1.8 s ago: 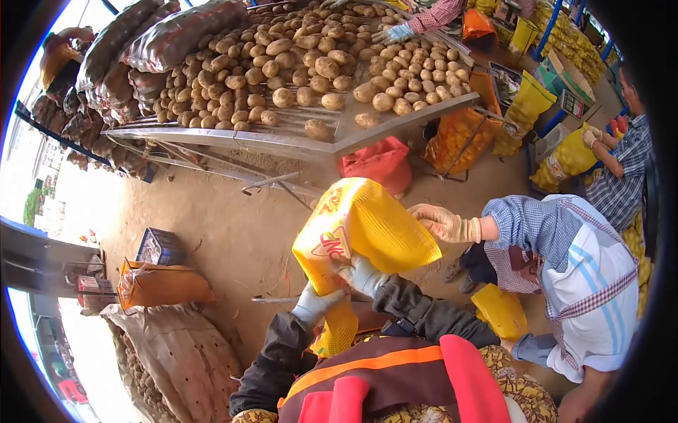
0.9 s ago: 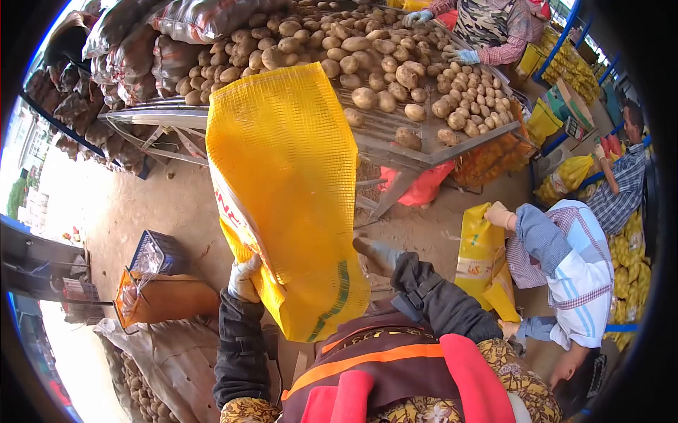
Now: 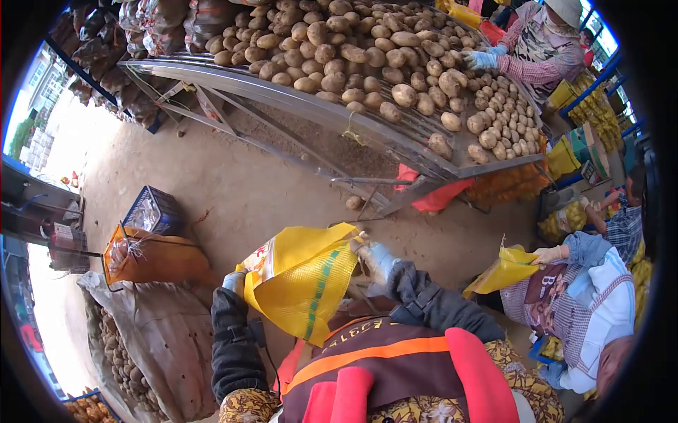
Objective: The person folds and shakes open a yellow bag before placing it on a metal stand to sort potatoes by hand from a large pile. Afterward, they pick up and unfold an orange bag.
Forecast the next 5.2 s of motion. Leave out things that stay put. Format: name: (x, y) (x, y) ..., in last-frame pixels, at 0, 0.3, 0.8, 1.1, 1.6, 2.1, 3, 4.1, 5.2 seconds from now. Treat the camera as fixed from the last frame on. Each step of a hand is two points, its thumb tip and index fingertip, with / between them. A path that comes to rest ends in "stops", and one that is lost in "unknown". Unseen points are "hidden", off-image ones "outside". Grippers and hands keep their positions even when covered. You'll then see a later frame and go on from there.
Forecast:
yellow mesh bag: (302, 277) (306, 297) (361, 256) (364, 271) (364, 285) (365, 284) (381, 262) (375, 280) (382, 230)
left hand: (244, 269)/(251, 270) (254, 276)/(234, 266) (332, 278)/(329, 266) (348, 264)/(354, 258) (357, 272)/(357, 262) (364, 277)/(362, 270) (349, 273)/(351, 277) (346, 268)/(344, 264) (339, 230)/(339, 224)
right hand: (349, 242)/(346, 250) (349, 253)/(343, 259) (373, 245)/(366, 251) (396, 257)/(409, 233) (390, 278)/(396, 271) (382, 287)/(385, 276) (396, 256)/(399, 247) (411, 268)/(414, 258) (418, 219)/(417, 216)

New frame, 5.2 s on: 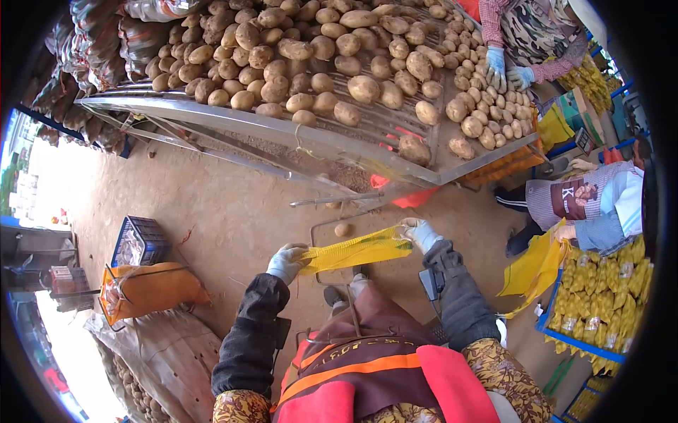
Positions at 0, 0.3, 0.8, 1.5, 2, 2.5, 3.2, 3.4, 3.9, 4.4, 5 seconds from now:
yellow mesh bag: (355, 252) (347, 233) (343, 230) (346, 232) (350, 240) (345, 240) (357, 266) (353, 266) (353, 264) (353, 254) (350, 255)
left hand: (307, 259)/(306, 252) (306, 231)/(305, 232) (302, 218)/(300, 227) (307, 221)/(302, 236) (309, 249)/(304, 231) (319, 288)/(312, 272) (328, 325)/(332, 302) (329, 318)/(331, 302) (331, 310)/(332, 293) (331, 310)/(340, 292) (327, 310)/(340, 299)
right hand: (395, 233)/(394, 229) (387, 203)/(392, 208) (385, 207)/(391, 208) (390, 216)/(393, 216) (393, 238)/(391, 222) (374, 268)/(385, 254) (397, 321)/(395, 292) (394, 314)/(392, 293) (396, 294)/(390, 279) (396, 295)/(390, 284) (381, 303)/(375, 292)

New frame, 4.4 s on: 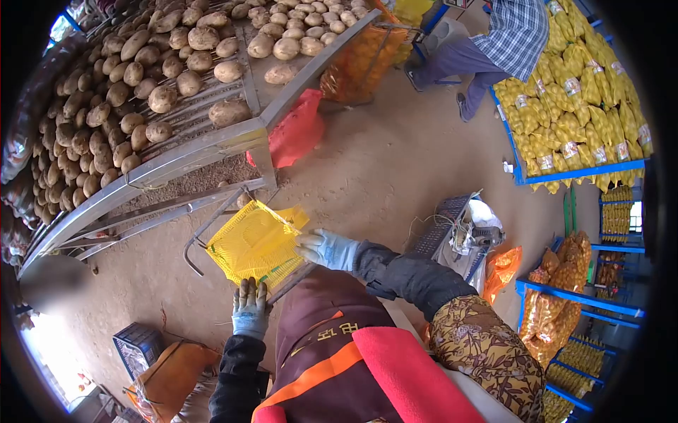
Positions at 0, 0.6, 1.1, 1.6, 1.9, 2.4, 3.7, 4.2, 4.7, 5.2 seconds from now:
yellow mesh bag: (254, 243) (248, 247) (243, 252) (237, 245) stops
left hand: (269, 307)/(262, 286) (262, 310)/(262, 293) (251, 314)/(250, 298) (258, 324)/(252, 305) (277, 305)/(248, 301) (162, 144)/(134, 134) (113, 44)/(110, 54) (180, 25)/(165, 29) (251, 41)/(224, 26) (278, 32)/(265, 14)
right hand: (313, 256)/(299, 249) (300, 274)/(286, 268) (293, 284)/(278, 274) (300, 206)/(281, 191) (339, 114)/(323, 101) (280, 11)/(269, 3) (106, 50)/(102, 48) (185, 20)/(179, 25) outside outside

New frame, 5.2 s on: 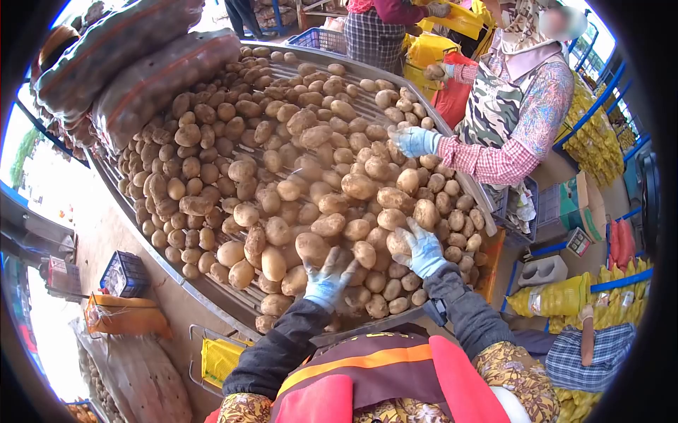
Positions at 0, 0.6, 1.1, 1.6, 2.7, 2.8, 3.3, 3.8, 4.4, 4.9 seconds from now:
large oval potato: hidden (340, 204) (341, 249) (340, 296) (325, 325) (320, 321) (316, 326) (316, 329) (315, 334) (292, 353)
large pale potato: hidden hidden (402, 255) (402, 255) (341, 287) (332, 283) (337, 288) (334, 286) (334, 293) (309, 319)
left hand: (348, 289)/(353, 262) (315, 275)/(316, 259) (347, 259)/(368, 255) (324, 272)/(344, 269) (308, 289)/(344, 297) (307, 285)/(343, 293) (302, 277)/(347, 290) (302, 284)/(343, 298) (305, 292)/(338, 302) (276, 312)/(312, 317)
right hand: (394, 258)/(397, 232) (340, 215)/(339, 191) (352, 269)/(349, 254) (413, 220)/(419, 200) (328, 259)/(321, 268) (324, 276)/(316, 273) (331, 257)/(317, 266) (331, 250)/(332, 254) (324, 253)/(329, 263) (278, 304)/(279, 303)

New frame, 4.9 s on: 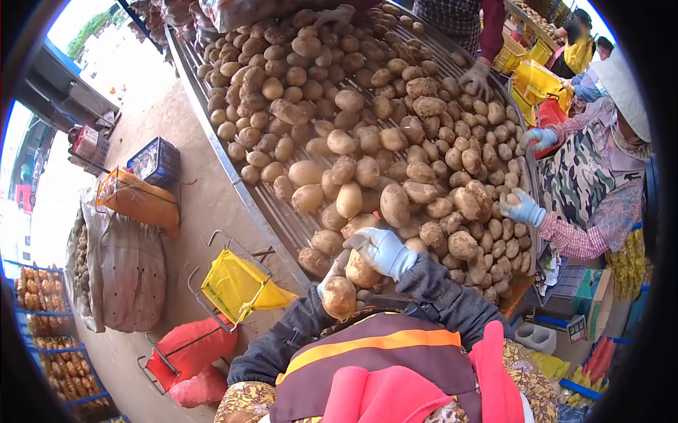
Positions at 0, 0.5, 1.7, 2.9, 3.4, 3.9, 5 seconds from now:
large oval potato: (339, 297) (292, 300) hidden hidden hidden hidden hidden
large pale potato: (362, 270) (304, 266) hidden hidden hidden hidden hidden
oblong tan potato: (360, 224) (360, 224) (371, 241) hidden hidden hidden hidden
large long potato: (395, 205) (395, 205) (395, 205) (392, 227) (236, 262) hidden hidden
plump brown potato: hidden hidden hidden hidden (361, 224) (373, 237) hidden
left hand: (342, 249)/(378, 267) (283, 264)/(315, 254) (345, 226)/(363, 229) (363, 223)/(371, 208) (224, 243)/(226, 237) (356, 245)/(348, 219) (330, 230)/(362, 232)
right hand: (352, 240)/(349, 241) (300, 273)/(291, 255) (389, 217)/(371, 229) (412, 217)/(385, 215) (417, 218)/(416, 204) (376, 232)/(367, 220) (355, 255)/(352, 229)

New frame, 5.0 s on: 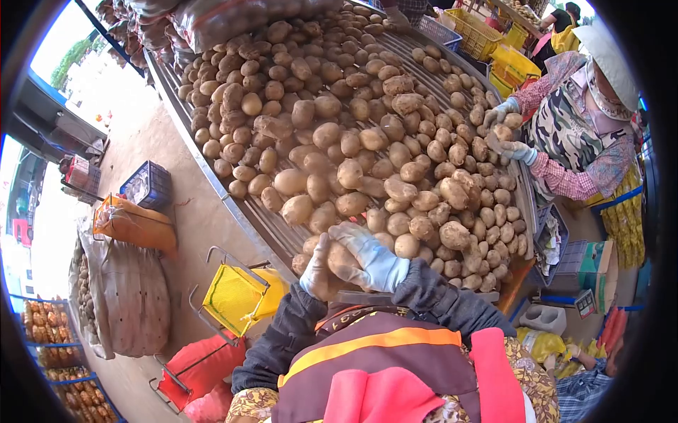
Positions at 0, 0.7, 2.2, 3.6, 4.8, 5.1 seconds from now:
left hand: (316, 235)/(348, 234) (327, 280)/(317, 245) (406, 222)/(419, 227) (388, 242)/(419, 249) (349, 270)/(349, 230) (371, 273)/(376, 236)
right hand: (343, 257)/(338, 231) (358, 286)/(341, 270) (405, 222)/(405, 216) (415, 247)/(403, 234) (409, 234)/(415, 204) (450, 252)/(464, 224)

